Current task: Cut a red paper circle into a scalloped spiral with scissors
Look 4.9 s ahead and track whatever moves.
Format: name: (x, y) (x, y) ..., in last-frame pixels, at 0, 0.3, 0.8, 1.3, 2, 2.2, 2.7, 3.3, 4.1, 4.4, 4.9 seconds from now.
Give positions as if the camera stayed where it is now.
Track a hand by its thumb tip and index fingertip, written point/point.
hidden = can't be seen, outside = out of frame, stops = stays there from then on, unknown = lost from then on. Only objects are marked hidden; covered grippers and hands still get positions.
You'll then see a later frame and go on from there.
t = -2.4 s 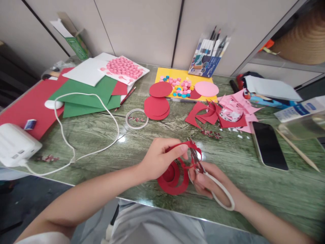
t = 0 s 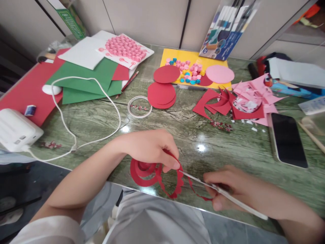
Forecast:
red paper spiral: (156, 175) (157, 175) (153, 178) (159, 172) (185, 164) (185, 164) (187, 162) (189, 160) (181, 155) (175, 156) (162, 167)
white-handled scissors: (216, 188) (215, 189) (214, 193) (219, 183) (227, 172) (224, 170) (220, 170) (223, 166) (223, 168) (224, 171) (223, 183)
left hand: (181, 168)/(162, 173) (181, 170)/(163, 175) (177, 176)/(159, 180) (186, 163)/(168, 172) (201, 142)/(192, 157) (201, 141)/(194, 158) (201, 141)/(193, 158) (200, 135)/(197, 150) (195, 133)/(189, 151) (192, 134)/(183, 152) (185, 153)/(172, 168)
right hand: (207, 204)/(220, 202) (203, 203)/(218, 202) (205, 207)/(216, 205) (208, 202)/(215, 194) (235, 179)/(207, 177) (231, 180)/(206, 177) (217, 173)/(210, 179) (219, 168)/(212, 175) (216, 172)/(215, 177) (216, 178)/(219, 182) (214, 199)/(228, 198)

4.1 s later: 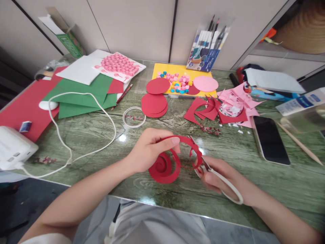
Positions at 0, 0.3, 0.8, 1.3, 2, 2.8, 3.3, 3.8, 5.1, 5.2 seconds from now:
red paper spiral: (172, 161) (166, 162) (154, 173) (150, 181) (150, 179) (173, 170) (178, 170) (178, 170) (165, 170) (164, 170)
white-handled scissors: (210, 170) (212, 173) (212, 185) (211, 192) (211, 188) (216, 179) (211, 173) (209, 171) (212, 178) (212, 179)
left hand: (182, 140)/(178, 157) (180, 141)/(173, 158) (175, 159)/(164, 174) (172, 172)/(157, 183) (173, 168)/(159, 179) (188, 151)/(179, 167) (188, 144)/(186, 160) (188, 144)/(186, 160) (185, 152)/(175, 166) (184, 154)/(173, 168)
right hand: (203, 174)/(205, 180) (203, 180)/(209, 184) (204, 201)/(219, 200) (203, 214)/(216, 209) (201, 209)/(214, 201) (227, 190)/(205, 191) (215, 179)/(194, 180) (205, 171)/(198, 179) (206, 188)/(211, 191) (206, 191)/(212, 192)

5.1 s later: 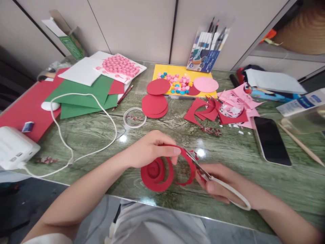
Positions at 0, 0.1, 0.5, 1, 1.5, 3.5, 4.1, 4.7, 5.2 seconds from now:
red paper spiral: (166, 170) (164, 171) (153, 182) (152, 182) (148, 184) (179, 172) (177, 169) (170, 162) (159, 169)
white-handled scissors: (212, 178) (212, 179) (209, 191) (210, 189) (209, 193) hidden (209, 174) (212, 173) (211, 182)
left hand: (185, 152)/(175, 167) (184, 154)/(174, 168) (177, 174)/(161, 181) (175, 166)/(165, 171) (173, 174)/(163, 177) (189, 147)/(180, 157) (190, 147)/(180, 155) (181, 141)/(173, 149) (176, 153)/(168, 159)
right hand: (206, 189)/(212, 192) (206, 191)/(212, 192) (201, 210)/(214, 205) (201, 206)/(216, 202) (200, 211)/(212, 208) unknown

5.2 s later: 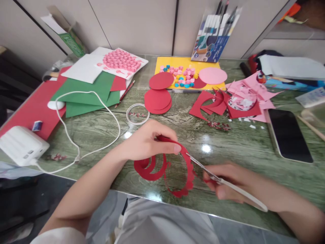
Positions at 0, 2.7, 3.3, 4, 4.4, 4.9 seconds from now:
red paper spiral: (163, 166) (181, 167) (184, 166) (183, 166) (174, 165) (167, 165)
white-handled scissors: (220, 180) hidden (219, 168) (219, 167) (222, 169) (222, 174)
left hand: (182, 149)/(173, 156) (193, 142)/(185, 152) (193, 141)/(185, 154) (192, 136)/(186, 149) (191, 140)/(184, 149) (188, 146)/(180, 153)

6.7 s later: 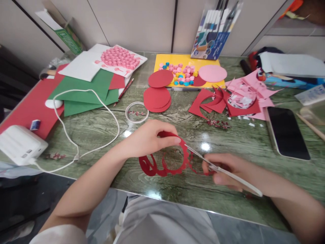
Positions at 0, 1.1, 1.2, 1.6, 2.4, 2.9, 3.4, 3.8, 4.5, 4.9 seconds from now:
red paper spiral: (161, 159) (179, 167) (180, 166) (177, 163) (165, 166) (161, 170) (160, 171) (162, 166) (184, 166) (183, 169)
white-handled scissors: (217, 169) (217, 167) (217, 167) (220, 165) (214, 170) (214, 175) (213, 178) (214, 174) (219, 168) (214, 165)
left hand: (182, 140)/(176, 147) (192, 139)/(182, 149) (192, 139)/(181, 148) (188, 136)/(181, 142) (180, 142)/(171, 147) (177, 149)/(171, 152) (176, 151)/(170, 156) (178, 147)/(172, 151) (190, 140)/(180, 148) (194, 141)/(181, 150)
right hand: (208, 179)/(211, 180) (212, 173)/(204, 177) (214, 173)/(205, 177) (217, 170)/(206, 175) (206, 179)/(213, 183) (203, 188)/(213, 188) (201, 191)/(215, 191) (204, 186)/(211, 186) (224, 177)/(202, 174) (209, 170)/(202, 172)

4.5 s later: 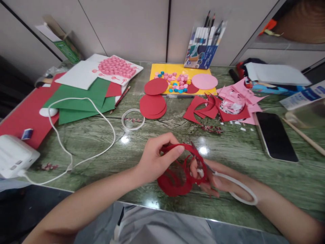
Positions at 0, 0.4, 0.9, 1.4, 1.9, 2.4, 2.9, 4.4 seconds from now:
red paper spiral: (179, 174) (178, 176) (178, 176) (175, 174) (165, 175) (159, 175) (153, 182) (175, 168)
white-handled scissors: (213, 174) (208, 171) (209, 171) (210, 173) (213, 177) (213, 179) (213, 187) hidden
left hand: (184, 147)/(175, 155) (187, 148)/(176, 157) (184, 145)/(174, 154) (184, 145)/(172, 152) (182, 150)/(172, 155) (176, 152)/(166, 157) (173, 165)/(165, 170) (184, 143)/(174, 150)
right hand: (217, 183)/(197, 180) (203, 176)/(198, 178) (205, 175)/(201, 178) (207, 180)/(207, 183) (206, 186)/(211, 188) (204, 189)/(215, 192) (202, 206)/(215, 204) unknown

